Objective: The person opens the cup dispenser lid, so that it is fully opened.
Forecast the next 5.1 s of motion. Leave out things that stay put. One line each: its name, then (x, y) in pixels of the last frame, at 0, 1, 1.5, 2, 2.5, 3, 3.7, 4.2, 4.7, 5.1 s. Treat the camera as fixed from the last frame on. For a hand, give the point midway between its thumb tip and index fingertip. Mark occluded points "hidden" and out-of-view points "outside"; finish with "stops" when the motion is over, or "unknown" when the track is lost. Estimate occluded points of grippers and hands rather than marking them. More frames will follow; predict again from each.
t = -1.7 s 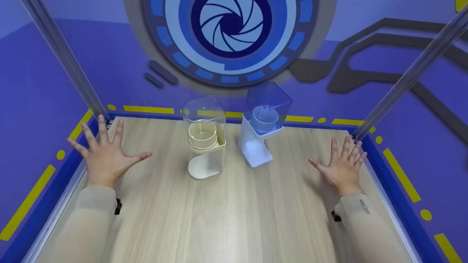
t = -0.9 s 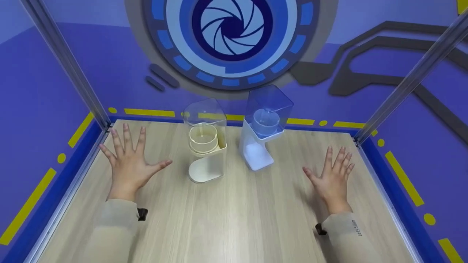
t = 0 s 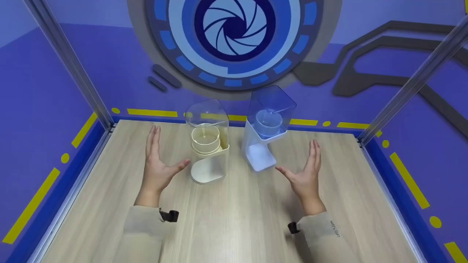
cream cup dispenser base: (209, 156) (209, 156) (209, 156) (210, 155) (213, 158) (215, 164) (219, 172) stops
clear rounded dispenser lid: (207, 124) (207, 124) (207, 124) (208, 124) (214, 128) (217, 134) (220, 142) stops
left hand: (177, 146) (192, 141) (188, 135) (195, 139) (201, 146) (201, 154) (208, 152) (214, 158) stops
right hand: (296, 157) (247, 158) (230, 149) (222, 148) (221, 150) (221, 151) (226, 156) (231, 154) (234, 135) (237, 131)

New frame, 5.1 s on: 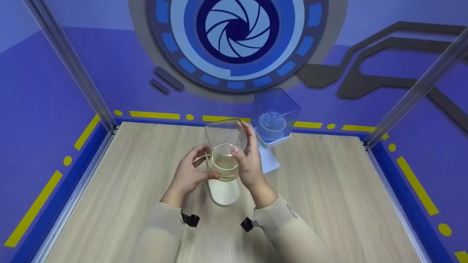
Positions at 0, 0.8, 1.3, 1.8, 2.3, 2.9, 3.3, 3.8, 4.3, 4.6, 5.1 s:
left hand: (219, 161) (225, 166) (226, 168) (220, 162) (218, 157) (218, 164) (219, 166) (228, 167) stops
right hand: (240, 136) (240, 127) (240, 127) (247, 148) (234, 153) (236, 157) (236, 158) (238, 158) (234, 146) stops

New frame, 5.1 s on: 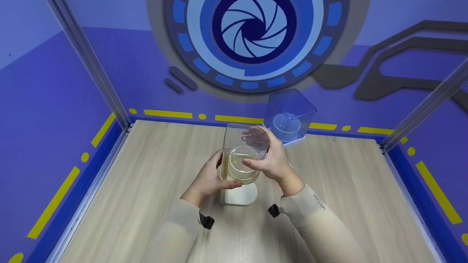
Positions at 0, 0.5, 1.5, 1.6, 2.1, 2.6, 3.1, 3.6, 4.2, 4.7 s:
clear rounded dispenser lid: (245, 149) (245, 149) (246, 149) (246, 149) (247, 149) (246, 148) (246, 147) (246, 147) (247, 145) (254, 129)
right hand: (246, 147) (248, 147) (249, 147) (249, 146) (250, 145) (249, 144) (249, 143) (248, 143) (250, 141) (257, 123)

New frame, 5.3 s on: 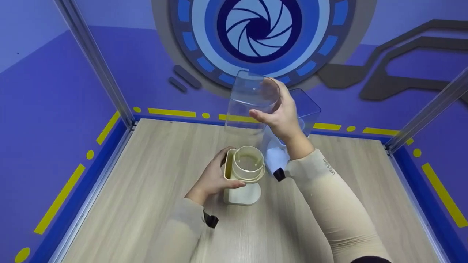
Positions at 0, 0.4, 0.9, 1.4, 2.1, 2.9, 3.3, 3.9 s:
clear rounded dispenser lid: (251, 104) (243, 113) (237, 123) (235, 132) (232, 137) (233, 141) stops
left hand: (243, 168) (243, 167) (242, 168) (243, 168) (243, 168) (243, 168) (242, 168) (238, 158)
right hand: (258, 97) (250, 110) (245, 119) (241, 128) (238, 136) (244, 140) (248, 139) (257, 156)

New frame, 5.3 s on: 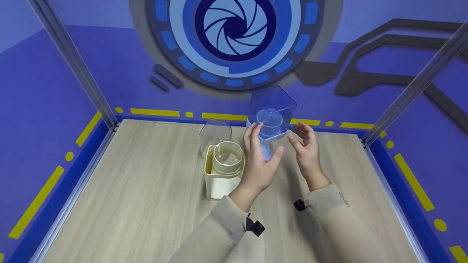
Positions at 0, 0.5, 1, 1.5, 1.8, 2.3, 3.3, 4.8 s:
light blue cup dispenser base: (266, 139) (268, 133) (269, 132) (273, 138) (278, 146) (281, 153) (279, 157) (290, 173)
blue transparent square dispenser lid: (272, 110) (271, 109) (273, 110) (278, 116) (283, 125) (286, 132) (287, 133) (299, 148)
left hand: (274, 138) (269, 129) (267, 124) (273, 131) (277, 142) (281, 154) (275, 153) (284, 165)
right hand: (295, 131) (293, 119) (289, 116) (294, 124) (299, 132) (303, 142) (294, 138) (309, 148)

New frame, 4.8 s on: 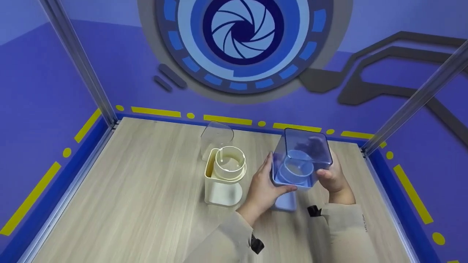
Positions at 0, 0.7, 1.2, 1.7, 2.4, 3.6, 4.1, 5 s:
blue transparent square dispenser lid: (302, 155) (306, 160) (306, 160) (306, 160) (307, 161) (307, 161) (307, 160) (317, 156)
right hand: (312, 156) (317, 160) (318, 156) (316, 156) (318, 156) (321, 155) (321, 155) (332, 151)

